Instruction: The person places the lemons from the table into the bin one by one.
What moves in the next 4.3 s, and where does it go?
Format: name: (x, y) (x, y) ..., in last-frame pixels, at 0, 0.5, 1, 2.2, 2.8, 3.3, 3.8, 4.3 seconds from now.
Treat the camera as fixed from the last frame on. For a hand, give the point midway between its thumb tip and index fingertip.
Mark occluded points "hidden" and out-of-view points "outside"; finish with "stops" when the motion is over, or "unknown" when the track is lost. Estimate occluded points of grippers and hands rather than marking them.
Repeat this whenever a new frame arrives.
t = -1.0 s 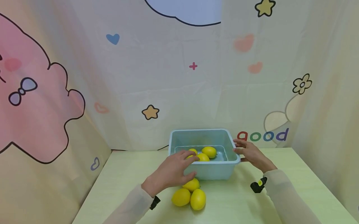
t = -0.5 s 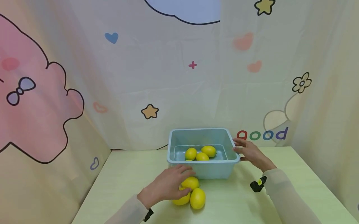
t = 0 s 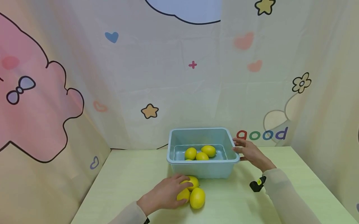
yellow lemon: (182, 196) (181, 196) (181, 198) (177, 205) (176, 202) (174, 192) (171, 180) (171, 166)
left hand: (191, 188) (189, 193) (189, 196) (185, 203) (183, 201) (182, 191) (179, 178) (179, 165)

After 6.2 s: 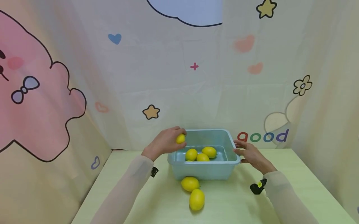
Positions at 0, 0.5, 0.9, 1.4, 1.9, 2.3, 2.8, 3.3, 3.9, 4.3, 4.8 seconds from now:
yellow lemon: (179, 138) (181, 133) (184, 132) (186, 130) (186, 127) (185, 127) (184, 128) (185, 130) (180, 141) (186, 158) (186, 158)
left hand: (187, 138) (188, 133) (192, 132) (193, 131) (193, 129) (191, 128) (190, 130) (190, 132) (189, 135) (189, 133) (190, 131)

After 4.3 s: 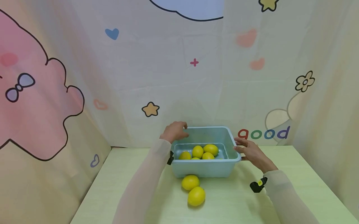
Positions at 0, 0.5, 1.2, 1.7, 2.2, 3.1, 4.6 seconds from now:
left hand: (189, 130) (189, 129) (189, 133) (191, 140) (193, 148) (201, 170) (204, 197)

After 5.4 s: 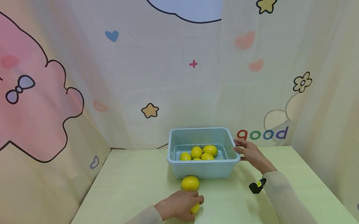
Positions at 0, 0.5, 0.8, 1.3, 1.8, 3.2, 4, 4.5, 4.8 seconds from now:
yellow lemon: (193, 207) (193, 205) (191, 198) (190, 186) (186, 176) (181, 148) (181, 138) (180, 132) (179, 130)
left hand: (199, 204) (198, 203) (197, 196) (196, 184) (193, 174) (188, 147) (187, 138) (186, 132) (186, 131)

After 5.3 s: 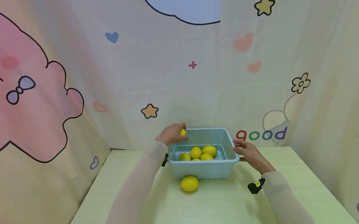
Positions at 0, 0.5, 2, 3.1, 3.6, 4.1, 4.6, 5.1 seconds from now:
yellow lemon: (181, 133) (183, 134) (180, 153) stops
left hand: (188, 133) (190, 135) (193, 137) (197, 150) (197, 160) (198, 170) (197, 176) (196, 181)

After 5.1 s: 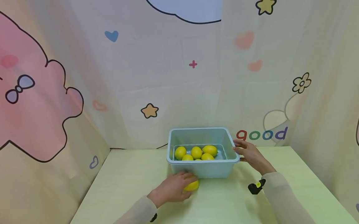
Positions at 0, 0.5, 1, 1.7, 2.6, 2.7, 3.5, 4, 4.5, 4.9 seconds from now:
yellow lemon: (190, 184) (190, 184) (190, 188) (190, 195) (189, 198) (189, 198) (187, 183) (186, 170) (186, 157) (184, 149)
left hand: (196, 180) (196, 182) (196, 185) (196, 191) (194, 196) (194, 195) (193, 180) (191, 168) (191, 156) (190, 149)

